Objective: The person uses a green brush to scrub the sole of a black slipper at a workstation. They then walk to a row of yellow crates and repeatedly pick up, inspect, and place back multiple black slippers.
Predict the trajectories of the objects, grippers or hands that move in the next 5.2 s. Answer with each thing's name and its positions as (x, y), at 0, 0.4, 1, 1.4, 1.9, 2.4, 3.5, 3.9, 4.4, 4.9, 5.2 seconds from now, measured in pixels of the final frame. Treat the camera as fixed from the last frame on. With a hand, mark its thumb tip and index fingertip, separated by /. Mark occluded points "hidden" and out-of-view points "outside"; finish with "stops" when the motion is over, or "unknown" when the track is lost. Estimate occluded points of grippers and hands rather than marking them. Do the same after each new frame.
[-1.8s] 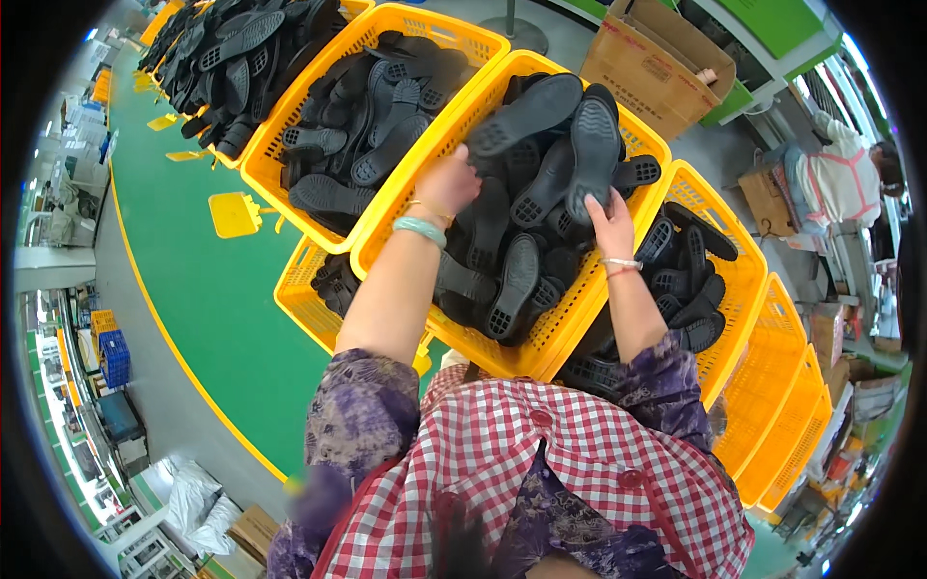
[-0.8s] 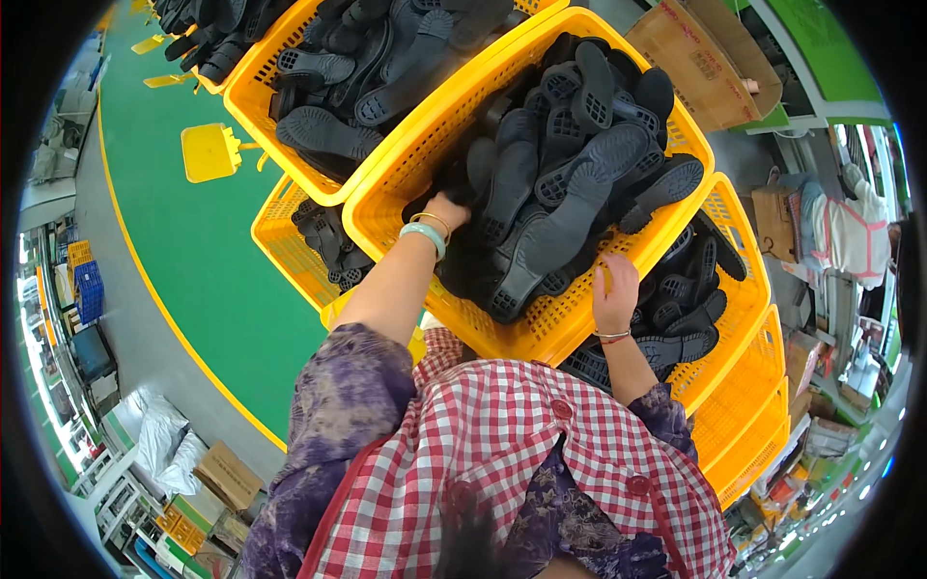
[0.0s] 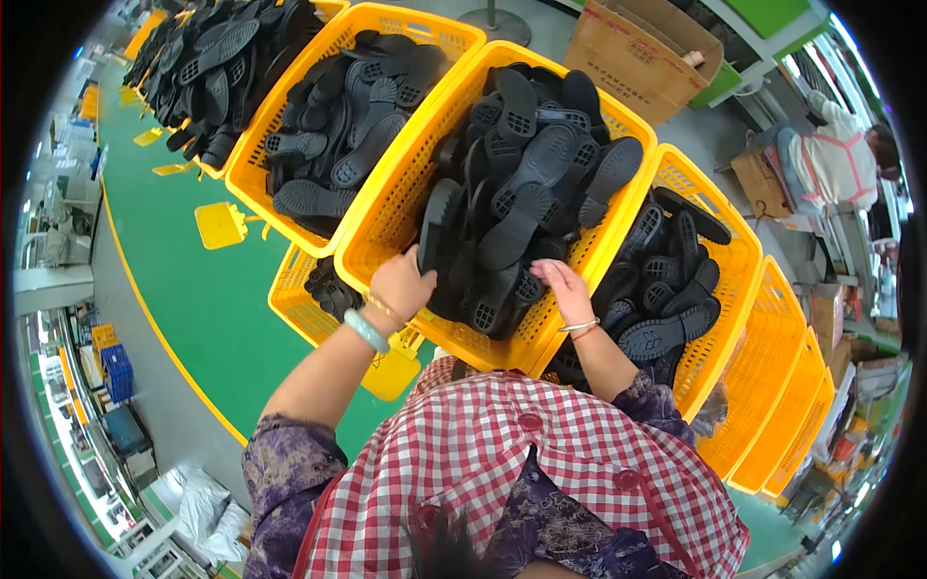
black slipper sole: (437, 224) (429, 273) (229, 323) (346, 366) (277, 243) hidden hidden hidden hidden hidden hidden
black slipper sole: (455, 263) (496, 268) (413, 272) (365, 347) (356, 300) hidden hidden hidden hidden hidden hidden
black slipper sole: hidden hidden hidden hidden hidden (446, 300) (586, 196) (586, 196) (586, 196) hidden hidden
black slipper sole: hidden hidden hidden (436, 218) (436, 218) (436, 218) (456, 211) (459, 206) (446, 213) (560, 204) (584, 217)
left hand: (432, 275)/(424, 257) (436, 304)/(438, 283) (255, 348)/(248, 301) (316, 355)/(327, 326) (327, 317)/(310, 284) (271, 308)/(261, 289) (441, 257)/(427, 246) (460, 261)/(449, 247) (438, 256)/(425, 246) (475, 240)/(476, 214) (437, 222)/(442, 192)
right hand: (544, 270)/(538, 264) (557, 259)/(545, 252) (458, 259)/(450, 247) (408, 307)/(382, 326) (420, 341)/(401, 299) (454, 310)/(440, 289) (585, 246)/(591, 227) (586, 247)/(587, 233) (582, 246)/(583, 232) (590, 248)/(586, 234) (591, 254)/(586, 244)

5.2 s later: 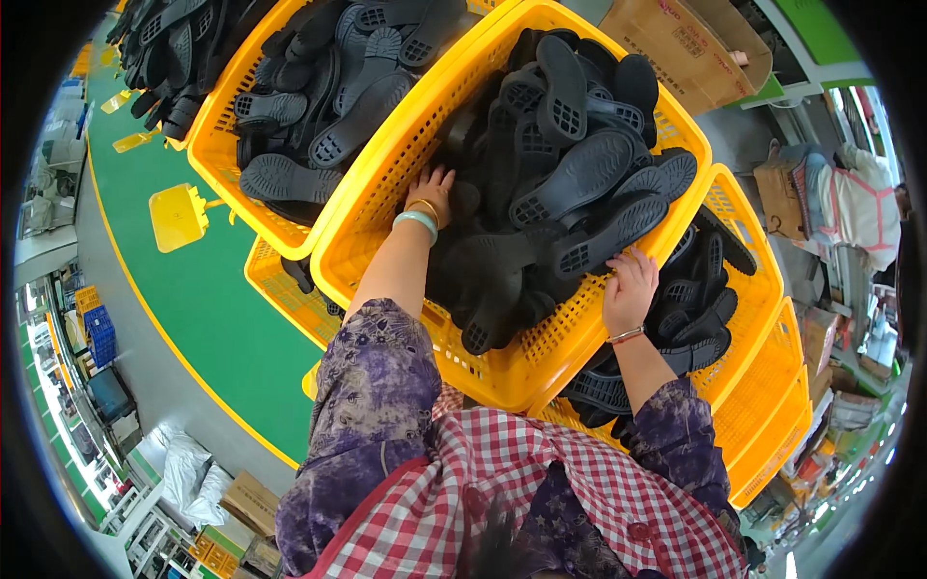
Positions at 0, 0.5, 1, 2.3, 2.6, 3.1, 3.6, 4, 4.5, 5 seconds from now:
black slipper sole: (461, 200) (459, 240) (638, 175) (678, 200) stops
black slipper sole: hidden (505, 256) (603, 244) (560, 181) stops
black slipper sole: hidden hidden hidden hidden (434, 213) (415, 221) (493, 185) (628, 196) stops
left hand: (437, 205)/(445, 169) (393, 250)/(409, 225) (556, 238)/(586, 215) (424, 227)/(417, 226) (443, 241)/(431, 229) (354, 231)/(348, 221) (408, 220)/(415, 201) (435, 188)/(428, 192) (435, 235)/(431, 229) (403, 231)/(402, 236)

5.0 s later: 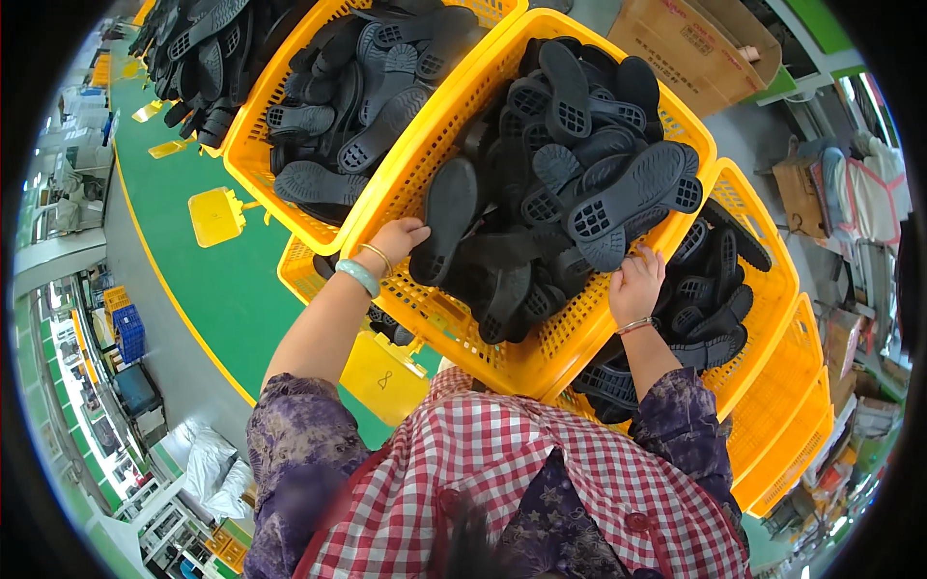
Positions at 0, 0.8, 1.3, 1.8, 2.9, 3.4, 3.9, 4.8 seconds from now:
black slipper sole: (443, 220) (613, 125) stops
black slipper sole: hidden hidden (470, 216) (556, 82) (543, 79) stops
black slipper sole: hidden hidden hidden hidden hidden (458, 222) (441, 219) (599, 96)
left hand: (427, 231)/(427, 236) (465, 213)/(437, 198) (455, 225)/(454, 211) (518, 64)/(529, 65) (468, 227)/(456, 209) (458, 235)/(449, 228) (378, 222)/(410, 236) (461, 234)/(453, 224)

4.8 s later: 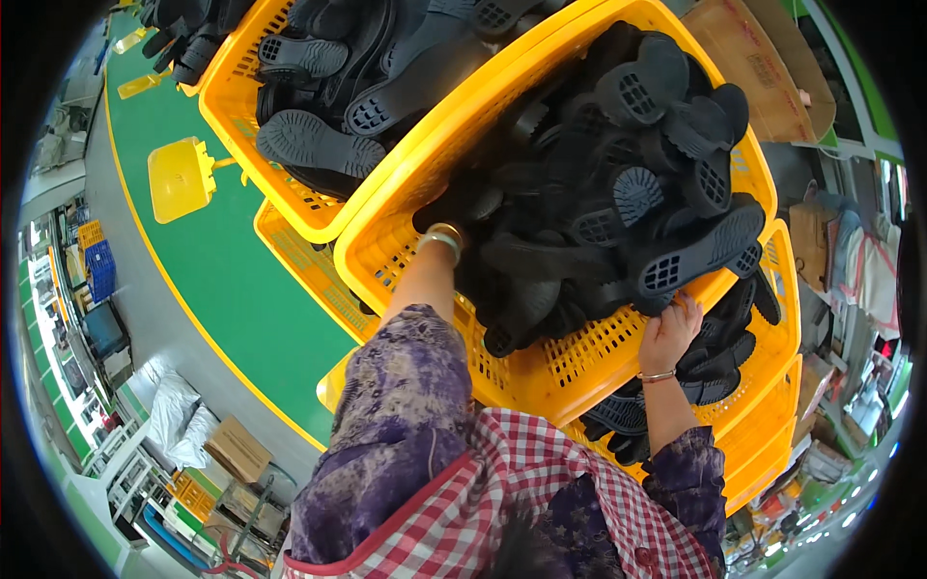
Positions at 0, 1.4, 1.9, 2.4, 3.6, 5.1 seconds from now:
black slipper sole: hidden hidden hidden hidden (442, 198) (515, 309)
black slipper sole: hidden hidden hidden hidden (500, 251) (588, 371)
black slipper sole: hidden hidden hidden hidden (494, 290) (532, 424)
left hand: (473, 215)/(463, 201) (449, 210)/(428, 208) (491, 222)/(490, 215) (496, 220)/(498, 214) (442, 257)/(422, 213) (541, 373)/(518, 317)
right hand: (658, 317)/(661, 315) (656, 304)/(659, 301) (662, 315)/(664, 311) (660, 317)/(662, 315) (652, 300)/(651, 298) (589, 419)/(598, 382)

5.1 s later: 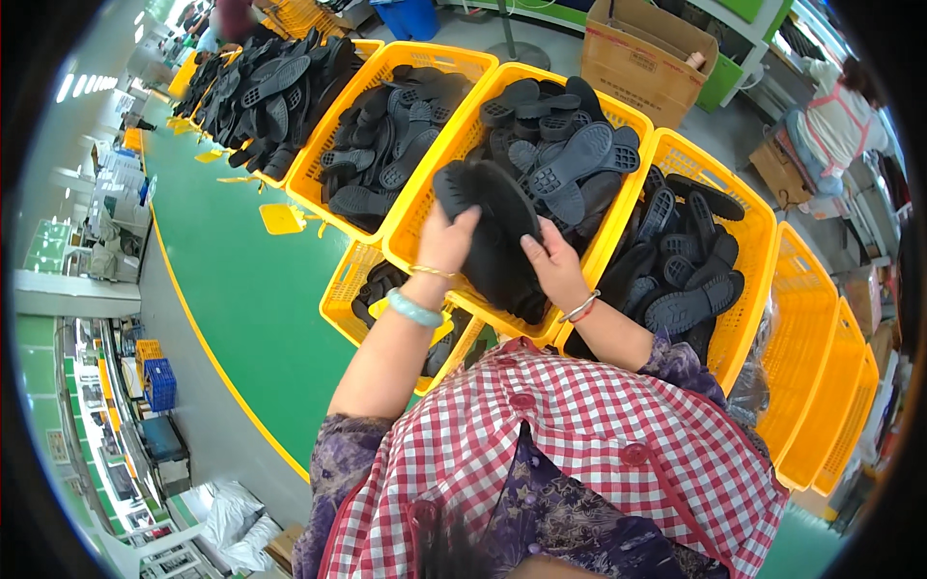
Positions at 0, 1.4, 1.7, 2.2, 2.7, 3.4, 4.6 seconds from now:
black slipper sole: (461, 195) (497, 174) (499, 160) hidden hidden hidden hidden
black slipper sole: (507, 210) (574, 238) (586, 229) (484, 231) (363, 293) hidden hidden
black slipper sole: (500, 268) (561, 211) (586, 196) (553, 233) (537, 245) (593, 127) hidden
black slipper sole: hidden hidden hidden hidden hidden (497, 248) (565, 97)
left hand: (473, 205)/(463, 198) (496, 216)/(501, 191) (563, 217)/(540, 175) (448, 298)/(451, 250) (373, 303)/(344, 279) (522, 256)/(496, 267) (541, 145)/(541, 102)
right hand: (525, 239)/(522, 221) (606, 225)/(582, 212) (615, 222)/(594, 207) (576, 230)/(564, 219) (545, 231)/(544, 227) (596, 119)/(620, 101) (598, 220)/(603, 217)

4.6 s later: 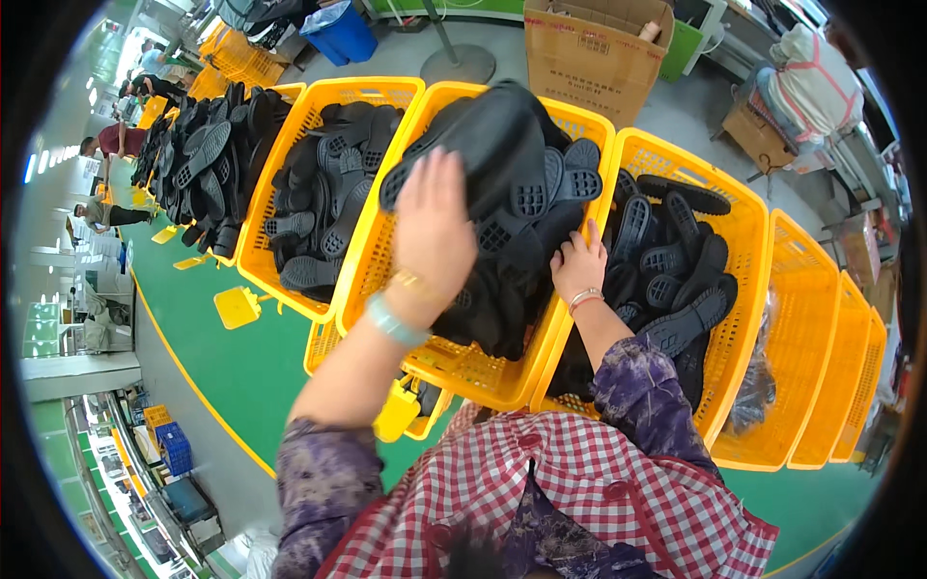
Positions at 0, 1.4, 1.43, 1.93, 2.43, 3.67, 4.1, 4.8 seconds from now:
black slipper sole: (485, 133) (492, 156) stops
black slipper sole: (519, 166) (518, 189) stops
black slipper sole: hidden hidden hidden (473, 308) (424, 298) (479, 133) (494, 137) (521, 136)
black slipper sole: hidden hidden hidden (471, 341) (452, 339) (498, 195) stops
left hand: (463, 210)/(451, 156) (482, 300)/(472, 271) (482, 301)/(472, 273) (462, 317)/(461, 303) (399, 287)/(405, 277) (439, 105)/(447, 106) (471, 124)/(442, 115) (461, 288)/(458, 272)

